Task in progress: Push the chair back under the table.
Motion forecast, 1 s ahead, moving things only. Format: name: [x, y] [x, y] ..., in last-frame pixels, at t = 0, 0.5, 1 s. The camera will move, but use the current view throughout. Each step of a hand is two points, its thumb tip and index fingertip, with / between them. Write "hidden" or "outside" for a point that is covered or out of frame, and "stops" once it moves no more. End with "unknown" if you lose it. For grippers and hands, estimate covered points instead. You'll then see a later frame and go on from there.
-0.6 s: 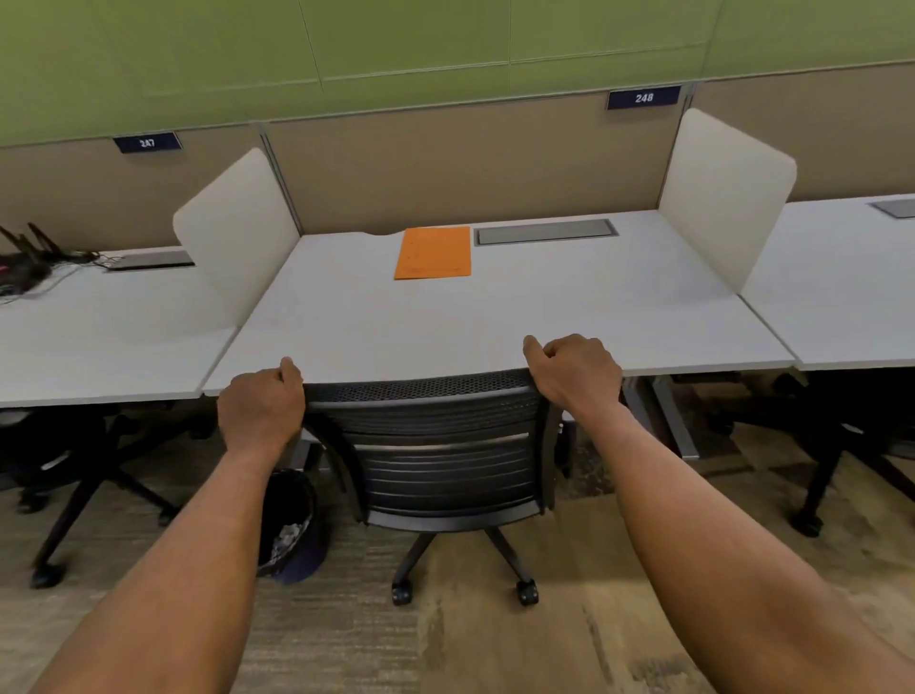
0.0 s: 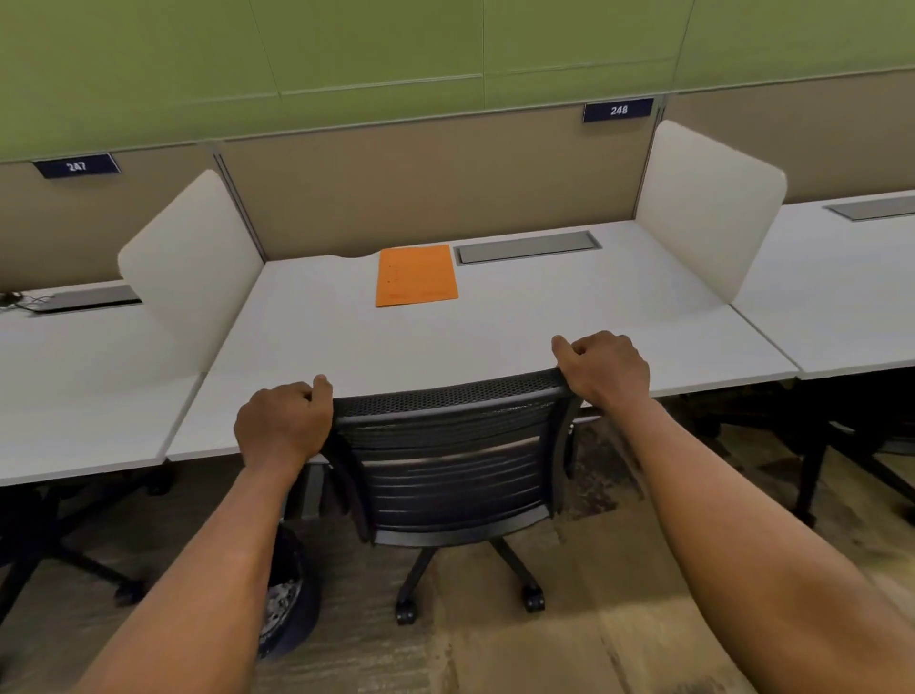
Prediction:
black mesh office chair: [455, 467] [442, 441] [443, 429]
left hand: [315, 374]/[311, 426] [318, 346]/[319, 392] [319, 339]/[319, 385]
right hand: [562, 338]/[583, 381] [553, 319]/[569, 357] [554, 315]/[568, 348]

